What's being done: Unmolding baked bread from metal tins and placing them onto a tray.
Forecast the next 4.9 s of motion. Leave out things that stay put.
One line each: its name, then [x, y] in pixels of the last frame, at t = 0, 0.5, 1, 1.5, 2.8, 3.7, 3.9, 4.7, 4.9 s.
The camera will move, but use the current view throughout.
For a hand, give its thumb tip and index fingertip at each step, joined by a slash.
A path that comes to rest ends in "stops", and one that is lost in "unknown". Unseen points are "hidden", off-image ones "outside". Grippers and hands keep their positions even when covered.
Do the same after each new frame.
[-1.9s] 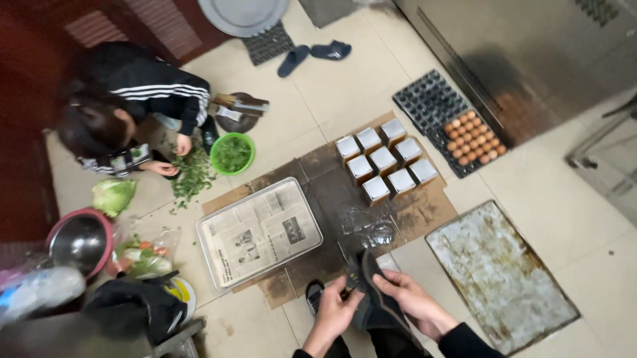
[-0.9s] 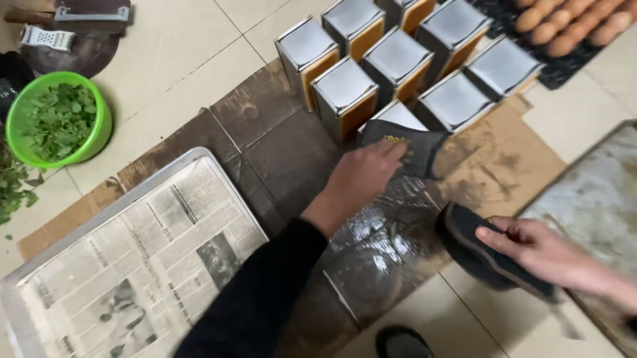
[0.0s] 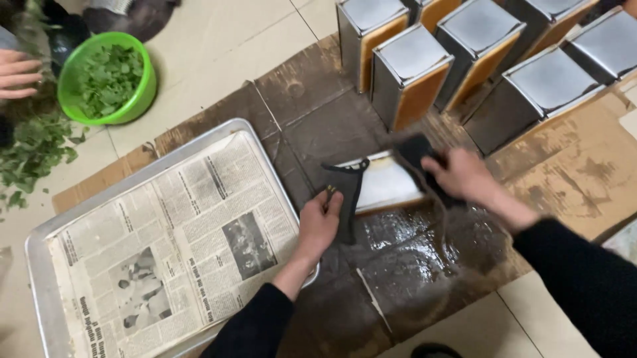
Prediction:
grey pot holder with yellow lettering: [343, 194] [356, 162] [356, 202] [411, 193] [402, 188] [358, 170] [349, 190] [269, 194] [184, 177]
black pot holder with brown trim: [426, 167] [456, 149] [441, 193] [456, 198] [459, 185] [451, 147] [457, 172] [355, 141] [246, 110]
metal loaf tin: [383, 183] [403, 154] [403, 200] [384, 172] [434, 207] [403, 159] [401, 182] [278, 176] [177, 153]
golden bread loaf: [390, 208] [395, 216] [400, 223] hidden [428, 221] [407, 209] [403, 207] [301, 205] [197, 179]
left hand: [345, 195]/[337, 196] [354, 169]/[344, 154] [352, 199]/[349, 202] [407, 208]/[409, 190] [392, 184]/[380, 198] [352, 174]/[347, 175] [345, 185]/[343, 196] [261, 190]/[269, 199] [178, 177]/[184, 176]
right hand: [414, 165]/[428, 170] [437, 146]/[447, 149] [436, 189]/[444, 204] [434, 181]/[448, 193] [452, 179]/[455, 190] [437, 147]/[448, 159] [449, 166]/[458, 166] [343, 124]/[358, 140] [240, 104]/[261, 108]

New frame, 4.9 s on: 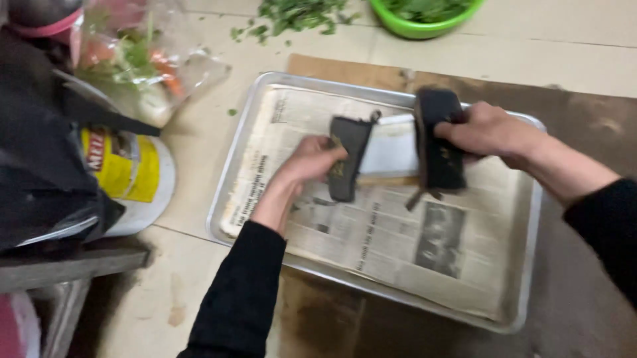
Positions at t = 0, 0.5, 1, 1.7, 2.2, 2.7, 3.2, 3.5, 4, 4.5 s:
grey pot holder with yellow lettering: [347, 156] [281, 93] [259, 83] [557, 298] [534, 312] outside outside [519, 343] outside outside
black pot holder with brown trim: [440, 139] [348, 97] [360, 92] outside outside outside outside outside outside outside
metal loaf tin: [390, 147] [320, 79] [314, 66] outside outside outside outside outside outside outside
golden bread loaf: [388, 181] [306, 108] [301, 111] stops
left hand: [348, 154]/[344, 153] [283, 108]/[276, 88] [264, 103]/[256, 76] [560, 288]/[547, 296] [534, 302]/[520, 295] outside outside [505, 339]/[499, 304] outside outside
right hand: [443, 133]/[452, 146] [351, 116]/[349, 78] [362, 112]/[350, 101] outside outside outside outside outside outside outside

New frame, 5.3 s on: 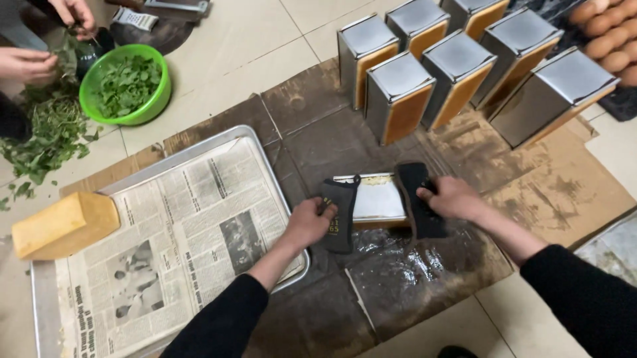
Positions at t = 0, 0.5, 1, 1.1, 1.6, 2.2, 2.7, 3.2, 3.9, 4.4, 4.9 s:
grey pot holder with yellow lettering: [338, 214] [343, 181] [347, 208] [348, 208] [372, 166] [347, 175] [369, 187] [354, 198] [345, 217] [308, 237] [170, 192]
black pot holder with brown trim: [419, 199] [434, 161] [431, 195] [429, 194] [440, 183] [396, 160] [439, 189] [432, 185] [429, 200] [405, 186] [217, 163]
metal loaf tin: [376, 200] [384, 163] [387, 198] [389, 196] [373, 200] [371, 180] [400, 192] [392, 194] [387, 211] [353, 216] [187, 162]
golden bread loaf: [380, 225] [384, 224] [388, 223] [389, 221] [362, 224] [383, 219] [398, 215] [394, 217] [389, 236] [371, 246] [279, 220]
left hand: [339, 206]/[327, 206] [340, 183]/[338, 187] [347, 203]/[341, 207] [347, 200]/[342, 202] [351, 179]/[345, 183] [349, 172]/[336, 188] [363, 179]/[355, 193] [354, 193]/[347, 199] [339, 210]/[335, 223] [297, 228]/[305, 232] [172, 200]/[165, 191]
right hand: [414, 194]/[429, 199] [429, 159]/[435, 155] [424, 190]/[437, 203] [425, 186]/[437, 202] [444, 168]/[450, 184] [383, 157]/[404, 174] [428, 178]/[437, 188] [416, 179]/[429, 193] [432, 189]/[437, 203] [390, 171]/[407, 186] [213, 173]/[222, 165]

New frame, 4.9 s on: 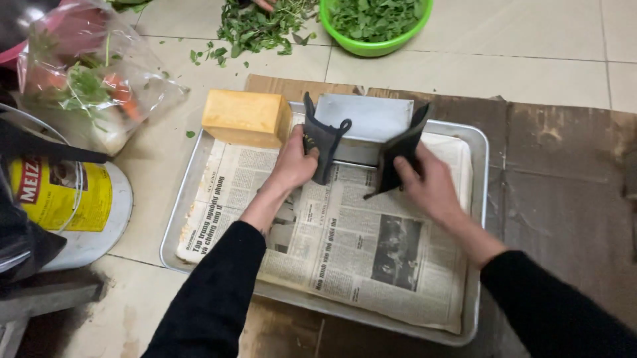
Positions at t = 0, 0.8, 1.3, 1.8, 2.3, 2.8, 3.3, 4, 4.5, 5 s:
grey pot holder with yellow lettering: [321, 141] [297, 82] [543, 320] [476, 294] [502, 313] [527, 332] [548, 343] outside outside [484, 337]
black pot holder with brown trim: [400, 151] [436, 96] outside outside outside outside outside outside [630, 356] outside
metal loaf tin: [363, 126] [362, 55] outside outside outside outside outside outside stops
golden bread loaf: [453, 264] [337, 128] stops
left hand: [321, 152]/[314, 136] [302, 105]/[295, 70] [524, 310]/[519, 310] [474, 291]/[470, 279] [501, 312]/[498, 300] [523, 334]/[528, 334] [544, 340]/[543, 345] outside outside/[504, 337] [499, 342]/[464, 324]
right hand: [393, 160]/[398, 154] [428, 131]/[422, 123] outside outside outside outside outside outside [634, 347]/[624, 337] [578, 355]/outside

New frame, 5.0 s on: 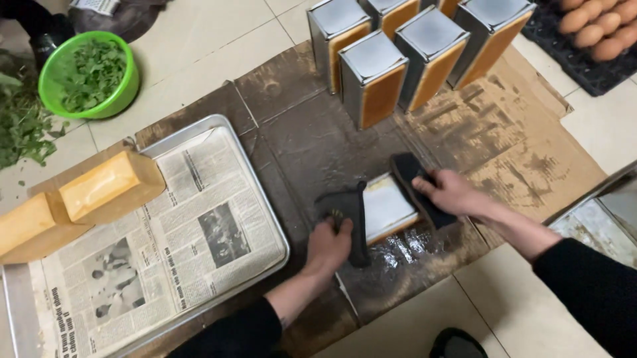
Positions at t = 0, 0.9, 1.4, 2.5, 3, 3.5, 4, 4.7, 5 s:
grey pot holder with yellow lettering: [345, 221] [334, 199] [223, 149] [140, 85] [338, 182] [336, 201] [365, 192] [339, 189] [340, 189]
black pot holder with brown trim: [420, 189] [416, 175] [314, 102] [275, 33] [485, 197] [425, 209] [628, 286] [612, 273] outside
metal loaf tin: [386, 209] [366, 190] [239, 128] [161, 30] [342, 216] [379, 205] outside [614, 226] outside
golden bread loaf: [394, 229] [373, 216] [247, 156] hidden [155, 87] stops
left hand: [347, 217]/[335, 221] [335, 195]/[323, 198] [223, 140]/[226, 153] [153, 102]/[137, 85] [323, 177]/[329, 180] [334, 198]/[326, 198] [358, 189]/[361, 189] [333, 185]/[336, 185] [335, 185]/[339, 185]
right hand: [409, 187]/[420, 194] [401, 170]/[419, 173] [286, 98]/[326, 92] [276, 66]/[277, 57] [492, 178]/[482, 193] [428, 205]/[443, 205] [636, 283]/[631, 291] [628, 275]/[627, 290] outside

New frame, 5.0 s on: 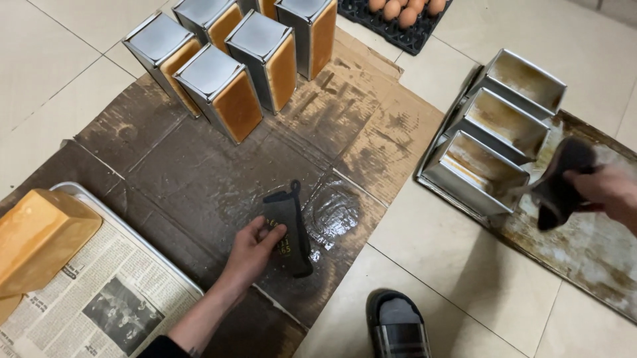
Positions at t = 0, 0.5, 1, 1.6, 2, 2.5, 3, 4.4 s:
grey pot holder with yellow lettering: [287, 231] [286, 222] [265, 60] [225, 174] [227, 150] [258, 197] [255, 172] [267, 168]
black pot holder with brown trim: [561, 183] [561, 157] [399, 89] [301, 98] [289, 108] [332, 147] [327, 149] [304, 147]
metal loaf tin with bread: [219, 92] [219, 92] [256, 89] [253, 134] [255, 130] [285, 169] [288, 162] [285, 168]
left hand: [281, 229]/[285, 227] [279, 220]/[284, 216] [249, 92]/[250, 63] [221, 172]/[217, 174] [229, 146]/[223, 152] [256, 195]/[251, 199] [250, 171]/[253, 176] [266, 163]/[264, 182]
right hand: [566, 177]/[569, 184] [570, 154]/[569, 154] [418, 66]/[403, 75] [296, 91]/[303, 82] [280, 100]/[290, 99] [319, 147]/[336, 150] [316, 146]/[329, 157] [293, 144]/[312, 151]

